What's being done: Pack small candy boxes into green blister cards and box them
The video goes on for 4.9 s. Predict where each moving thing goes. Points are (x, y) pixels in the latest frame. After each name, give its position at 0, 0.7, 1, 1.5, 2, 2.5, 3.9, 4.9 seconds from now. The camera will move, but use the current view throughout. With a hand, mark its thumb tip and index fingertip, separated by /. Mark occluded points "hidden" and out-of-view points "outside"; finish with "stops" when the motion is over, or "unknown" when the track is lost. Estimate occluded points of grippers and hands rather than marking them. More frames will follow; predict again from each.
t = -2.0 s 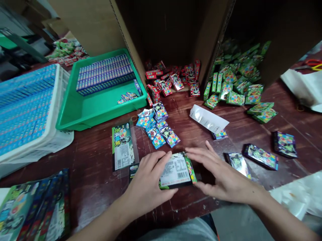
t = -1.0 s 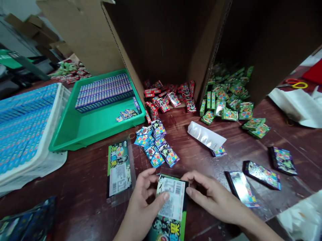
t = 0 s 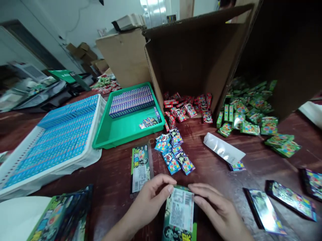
green blister card pack: (180, 218) (182, 223) (191, 210) (191, 210) (191, 210) (191, 210) (161, 213) outside
curled white sticker sheet: (224, 149) (224, 149) (225, 145) (225, 151) (220, 155) (218, 156) (211, 153) (211, 153)
left hand: (175, 187)/(177, 184) (196, 185)/(195, 187) (220, 155)/(222, 135) (226, 142)/(220, 138) (212, 138)/(207, 146) (212, 139)/(207, 146) (142, 213)/(143, 178) (132, 236)/(136, 225)
right hand: (198, 202)/(190, 189) (224, 183)/(217, 170) (235, 149)/(236, 140) (249, 147)/(247, 146) (249, 146)/(242, 142) (241, 146)/(238, 128) (211, 225)/(208, 204) (136, 237)/(138, 235)

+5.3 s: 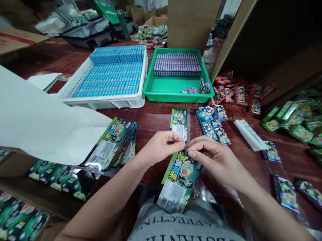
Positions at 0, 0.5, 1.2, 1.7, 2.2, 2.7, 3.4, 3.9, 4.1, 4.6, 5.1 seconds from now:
green blister card pack: (180, 179) (175, 185) (172, 188) (174, 188) (113, 147) (105, 141) stops
green blister card pack: (179, 124) (179, 124) (179, 124) (179, 124) (179, 124) (179, 124) (185, 168) (207, 175) (211, 181) (205, 153) (189, 162)
left hand: (185, 145)/(184, 146) (178, 151)/(177, 153) (175, 153)/(172, 155) (175, 161)/(175, 159) (101, 164)/(84, 143) (96, 182)/(61, 177) (196, 160)/(192, 153) (229, 182)/(226, 183) (232, 184)/(224, 187) (217, 145)/(213, 143) (194, 143)/(189, 128)
right hand: (191, 154)/(188, 156) (193, 154)/(192, 157) (195, 155)/(193, 159) (183, 159)/(183, 149) (128, 118)/(126, 120) (122, 110)/(124, 111) (188, 198)/(180, 180) (233, 179)/(233, 163) (238, 182)/(240, 180) (231, 140)/(231, 130) (205, 139)/(203, 132)

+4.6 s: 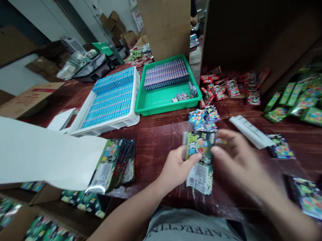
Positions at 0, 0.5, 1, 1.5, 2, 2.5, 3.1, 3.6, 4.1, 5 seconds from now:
green blister card pack: (200, 161) (185, 170) (179, 171) (176, 168) (173, 164) (172, 158) (162, 174) (149, 168) (172, 171) (174, 179)
small blue candy box: (197, 117) (197, 117) (197, 117) (197, 117) (190, 119) (175, 134) (175, 134) (182, 130) (209, 175) (208, 178)
small purple candy box: hidden hidden hidden hidden hidden hidden (181, 132) (191, 132) (224, 178) (221, 185)
left hand: (200, 156)/(200, 152) (182, 154)/(178, 139) (173, 146)/(174, 147) (173, 148)/(173, 149) (180, 146)/(178, 148) (176, 147)/(183, 144) (161, 150)/(166, 150) (126, 152)/(129, 154) (155, 155)/(154, 159) (185, 209)/(189, 173)
right hand: (211, 149)/(213, 137) (193, 148)/(191, 140) (185, 151)/(180, 147) (183, 145)/(182, 150) (184, 124)/(181, 109) (196, 118)/(191, 107) (185, 141)/(174, 125) (182, 143)/(187, 121) (216, 191)/(208, 161) (213, 193)/(211, 167)

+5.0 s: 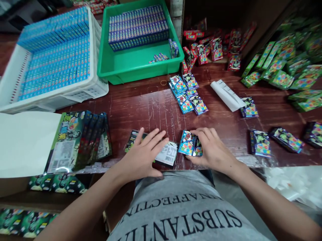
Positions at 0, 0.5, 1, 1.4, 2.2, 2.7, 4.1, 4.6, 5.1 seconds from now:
green blister card pack: (153, 149) (157, 141) (174, 139) (178, 134) (186, 125) (186, 125) (186, 125) (192, 124) (193, 123)
small blue candy box: (187, 143) (194, 145) (198, 138) hidden hidden hidden hidden hidden hidden
small purple candy box: (198, 147) (205, 150) (206, 140) (208, 137) hidden hidden hidden hidden hidden
small red candy box: hidden hidden hidden hidden hidden (225, 100) (225, 160) (223, 153) (223, 153)
small green candy box: (251, 79) (251, 79) (251, 79) (251, 79) (251, 79) (260, 72) (226, 136) (234, 147) (235, 156)
left hand: (165, 172)/(169, 141) (173, 155)/(174, 129) (184, 152)/(191, 125) (187, 147)/(198, 120) (197, 60)/(203, 47) (237, 85)/(224, 85) (227, 174)/(225, 135) (214, 155)/(210, 116) (202, 138)/(201, 122)
right hand: (190, 154)/(190, 133) (196, 155)/(197, 135) (197, 155)/(196, 125) (212, 146)/(201, 136) (264, 79)/(276, 60) (264, 72)/(264, 79) (229, 132)/(242, 133) (240, 173)/(229, 134) (241, 171)/(225, 142)

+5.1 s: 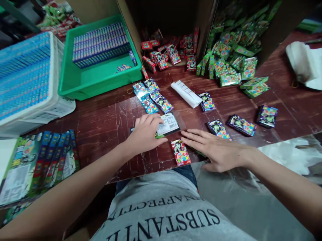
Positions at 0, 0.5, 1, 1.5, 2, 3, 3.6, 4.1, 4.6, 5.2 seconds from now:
green blister card pack: (157, 127) (153, 131) (154, 130) (149, 142) (151, 139) (160, 120) (169, 136) (172, 137) (177, 139) (179, 141)
small red candy box: (181, 152) (177, 153) (190, 134) (172, 135) hidden hidden hidden hidden hidden hidden
small green candy box: (198, 151) (191, 153) (207, 133) (182, 134) (177, 133) (187, 110) hidden hidden hidden hidden
left hand: (166, 140)/(163, 125) (179, 159)/(177, 137) (162, 141)/(158, 119) (155, 154)/(155, 129) (154, 151)/(156, 127) (163, 130)/(164, 105) (165, 120)/(168, 116) (166, 116)/(168, 115) (179, 117)/(177, 120) (182, 122)/(181, 123)
right hand: (203, 166)/(182, 140) (197, 173)/(180, 139) (198, 148)/(188, 119) (177, 152)/(164, 123) (182, 144)/(171, 123) (188, 126)/(179, 99) (178, 120)/(176, 113) (187, 122)/(184, 114) (189, 118)/(188, 122) (186, 87)/(190, 85)

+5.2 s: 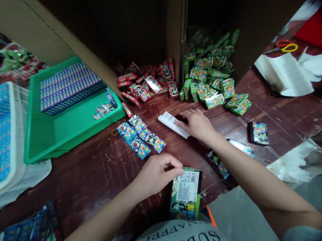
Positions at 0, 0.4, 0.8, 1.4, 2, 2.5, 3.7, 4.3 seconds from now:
green blister card pack: (186, 195) (179, 186) (179, 186) (179, 186) (179, 186) (183, 202) (119, 221) outside
curled white sticker sheet: (174, 125) (177, 135) (173, 130) (173, 134) (179, 137) (171, 124) stops
left hand: (183, 171)/(182, 172) (175, 140)/(174, 136) (168, 120)/(165, 113) (167, 123)/(163, 116) (173, 125)/(169, 115) (179, 169)/(180, 171) outside outside
right hand: (177, 121)/(180, 116) (177, 128)/(177, 127) (181, 121)/(183, 121) (179, 120)/(177, 118) (181, 127)/(179, 110) (192, 170)/(185, 152) (155, 218)/(155, 201) outside/(132, 214)

